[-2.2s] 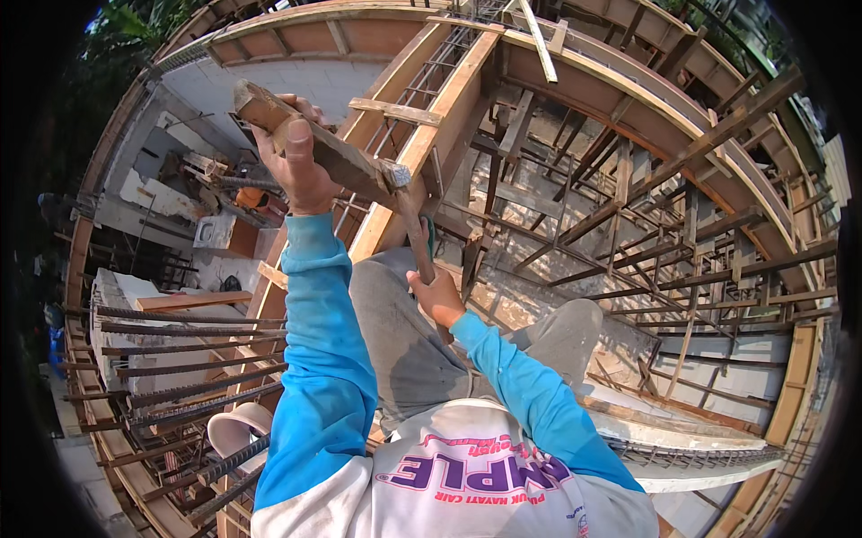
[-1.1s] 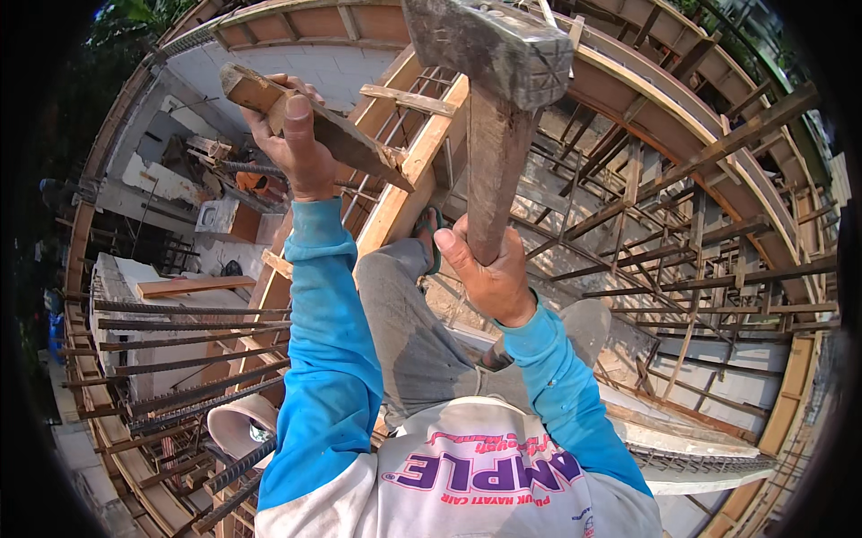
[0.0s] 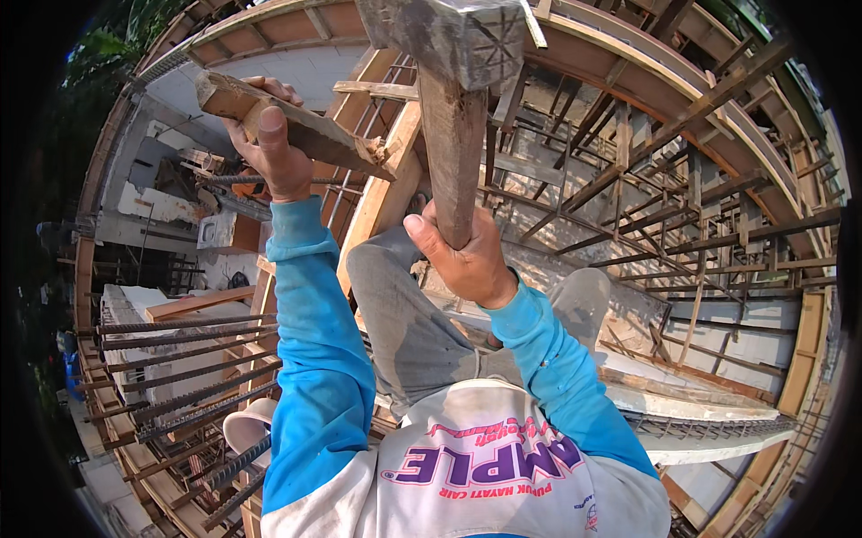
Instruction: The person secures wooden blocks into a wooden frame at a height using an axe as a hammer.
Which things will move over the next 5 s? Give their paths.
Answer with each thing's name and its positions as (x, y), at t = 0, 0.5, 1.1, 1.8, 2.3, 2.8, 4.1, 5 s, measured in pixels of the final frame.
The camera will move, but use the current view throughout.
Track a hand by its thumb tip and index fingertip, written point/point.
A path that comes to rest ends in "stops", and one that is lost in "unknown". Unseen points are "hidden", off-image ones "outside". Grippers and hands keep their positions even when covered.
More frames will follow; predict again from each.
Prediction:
tapered wooden block: (302, 126) (301, 130) (317, 136) (326, 136) (330, 139) (314, 138) (299, 115) (304, 113)
axe with wooden handle: (453, 121) (430, 213) (415, 198) (412, 219) (430, 179) (436, 215) (405, 199) (417, 181)
left hand: (273, 116)/(258, 81) (273, 124)/(259, 84) (299, 157)/(292, 93) (320, 172)/(310, 100) (316, 166)/(306, 96) (268, 142)/(267, 93) (264, 102)/(256, 70) (269, 115)/(271, 69)
right hand: (413, 226)/(427, 228) (424, 255)/(430, 257) (412, 245)/(417, 245) (412, 260)/(419, 262) (410, 235)/(422, 235) (430, 266)/(434, 272) (406, 245)/(413, 253) (417, 235)/(424, 240)

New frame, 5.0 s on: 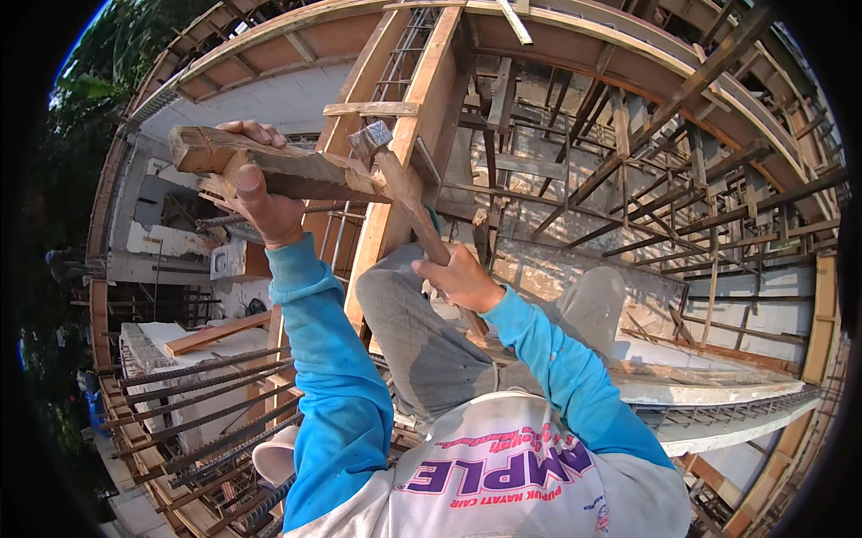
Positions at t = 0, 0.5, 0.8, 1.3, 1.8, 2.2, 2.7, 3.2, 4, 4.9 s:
tapered wooden block: (280, 167) (286, 186) (297, 182) (307, 186) (334, 195) (304, 187) (300, 199) (288, 196) (278, 184) (270, 184)
axe with wooden handle: (412, 208) (409, 232) (411, 218) (425, 239) (476, 224) (446, 197) (454, 267) (491, 230) (416, 229) (420, 222)
left hand: (243, 179)/(240, 124) (247, 210)/(244, 146) (277, 207)/(264, 140) (296, 222)/(278, 147) (325, 211)/(306, 157) (292, 216)/(271, 143) (270, 249)/(254, 166) (239, 240)/(234, 170) (226, 204)/(225, 149) (236, 207)/(227, 148)
right hand: (418, 264)/(427, 267) (411, 279)/(420, 284) (413, 271)/(420, 272) (434, 272)/(441, 280) (438, 274)/(442, 258) (434, 268)/(441, 268) (455, 307)/(461, 309) (429, 264)/(433, 270) (420, 265)/(431, 272) (420, 267)/(432, 270)

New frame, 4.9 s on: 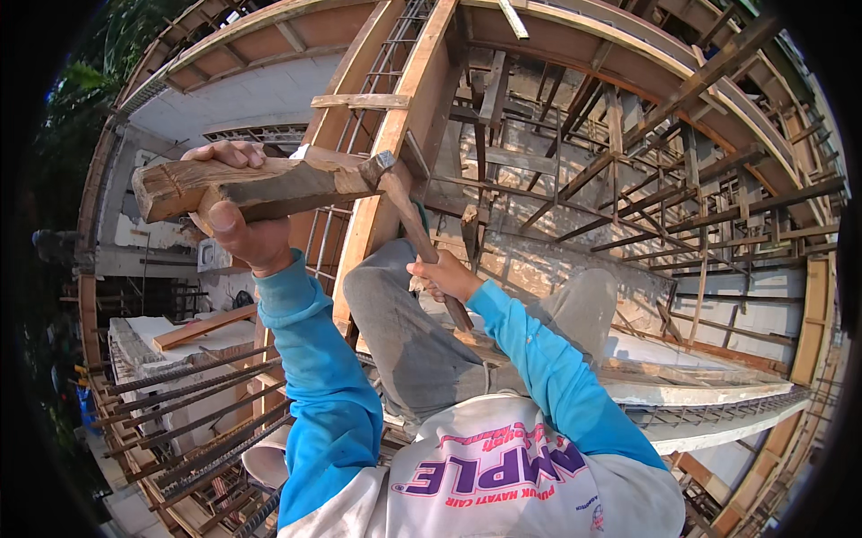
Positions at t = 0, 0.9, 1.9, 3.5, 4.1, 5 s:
tapered wooden block: (259, 187) (268, 184) (268, 209) (237, 182) (244, 199) (241, 193)
axe with wooden handle: (412, 222) (410, 204) (420, 160) (499, 266) (475, 211) (400, 217)
left hand: (221, 213)/(213, 147) (244, 210)/(233, 146) (245, 243)/(231, 167) (265, 207)/(230, 156) (202, 216)/(198, 161) (190, 206)/(194, 160)
right hand: (412, 268)/(424, 271) (419, 247)/(431, 234) (408, 238)/(421, 230) (496, 293)/(502, 296) (424, 261)/(430, 252) (414, 265)/(421, 258)

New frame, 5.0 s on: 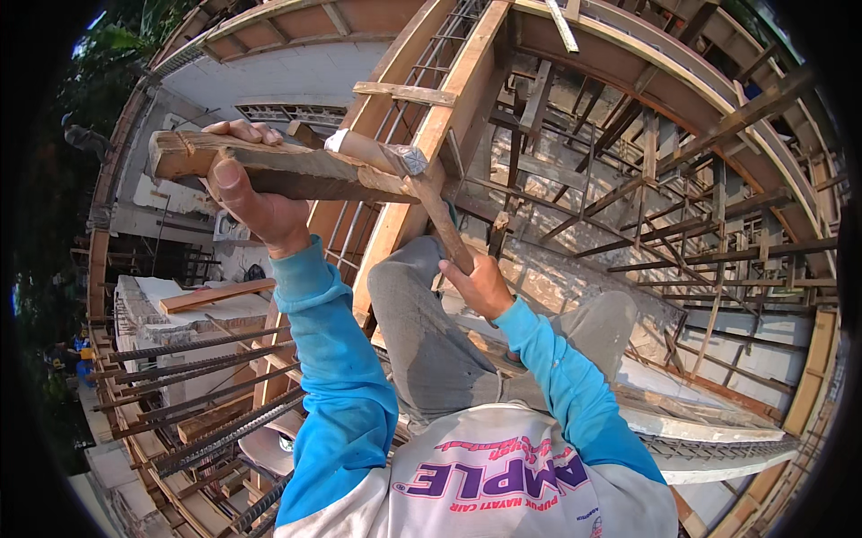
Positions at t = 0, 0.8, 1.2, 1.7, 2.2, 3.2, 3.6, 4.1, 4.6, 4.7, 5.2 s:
tapered wooden block: (283, 168) (295, 148) (289, 161) (291, 158) (292, 161) (285, 199) (289, 164) (277, 137) (278, 137) (280, 132) (283, 126)
axe with wooden handle: (438, 213) (527, 227) (456, 169) (446, 200) (477, 238) (486, 263) (489, 213) (506, 206) (518, 215) (457, 226) (457, 230)
left hand: (226, 175)/(234, 126) (247, 145)/(247, 97) (230, 157)/(238, 112) (225, 155)/(236, 110) (224, 176)/(234, 118) (213, 253)/(220, 165) (189, 160)/(208, 125) (211, 105)/(224, 87) (205, 103)/(222, 87) (204, 101)/(221, 85) (209, 95)/(226, 79)
right hand: (446, 264)/(452, 257) (452, 242)/(456, 241) (452, 242)/(456, 235) (450, 252)/(456, 243) (477, 274)/(483, 279) (481, 292)/(487, 297) (457, 254)/(465, 261) (462, 244)/(468, 249) (461, 247)/(470, 256) (458, 259)/(467, 268) (467, 262)/(474, 268)

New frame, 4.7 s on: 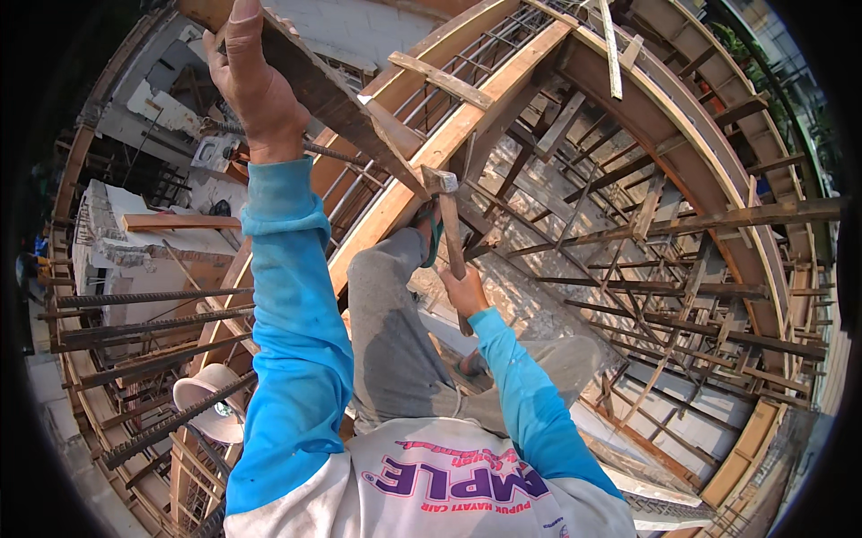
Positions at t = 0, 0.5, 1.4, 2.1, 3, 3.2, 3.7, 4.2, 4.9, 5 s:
tapered wooden block: (314, 83) (319, 78) (308, 78) (304, 80) (288, 185) (298, 173) (304, 172) (295, 157) (268, 167) (272, 160)
axe with wooden handle: (451, 231) (449, 234) (479, 241) (445, 231) (476, 232) (436, 236) (444, 250) (467, 257) (439, 185) (507, 184)
left hand: (237, 16)/(262, 5) (247, 10)/outside (232, 5)/outside (224, 29)/(266, 5) (198, 239)/(226, 120) (191, 233)/(222, 118) (184, 231)/(221, 117) (201, 188)/(222, 89) (166, 209)/(193, 120) (176, 211)/(203, 113)
right hand: (444, 266)/(449, 276) (450, 269)/(454, 276) (454, 277)/(459, 286) (441, 266)/(448, 277) (445, 272)/(446, 275) (432, 269)/(436, 272) (438, 282)/(442, 289) (462, 295)/(466, 293) (435, 242)/(442, 241) (448, 221)/(452, 219)

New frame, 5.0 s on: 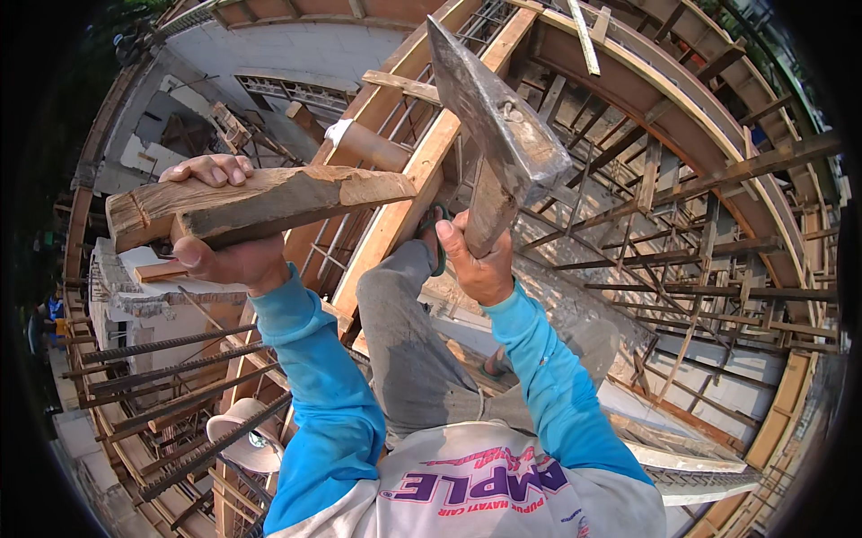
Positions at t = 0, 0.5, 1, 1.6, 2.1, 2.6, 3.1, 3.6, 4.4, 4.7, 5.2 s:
tapered wooden block: (259, 203) (264, 199) (261, 201) (262, 204) (259, 205) (268, 190) (269, 192) (247, 188) (211, 387) (259, 441) (286, 461)
axe with wooden handle: (496, 186) (447, 153) (468, 220) (459, 171) (461, 165) (492, 158) (446, 207) (488, 253) (558, 296) stops
left hand: (178, 264)/(189, 170) (185, 260)/(198, 162) (197, 283)/(204, 161) (189, 294)/(195, 175) (206, 277)/(206, 166) (202, 255)/(215, 151) (203, 246)/(219, 145) (231, 229)/(238, 144) (282, 425)/(163, 287) (322, 476)/(241, 362) (333, 504)/(298, 390)
right hand: (443, 231)/(447, 228) (430, 224)/(442, 228) (460, 269)/(462, 276) (436, 243)/(443, 246) (437, 234)/(443, 240) (450, 226)/(455, 232) (444, 253)/(449, 256) (486, 291)/(491, 295) (541, 307)/(543, 310) stops

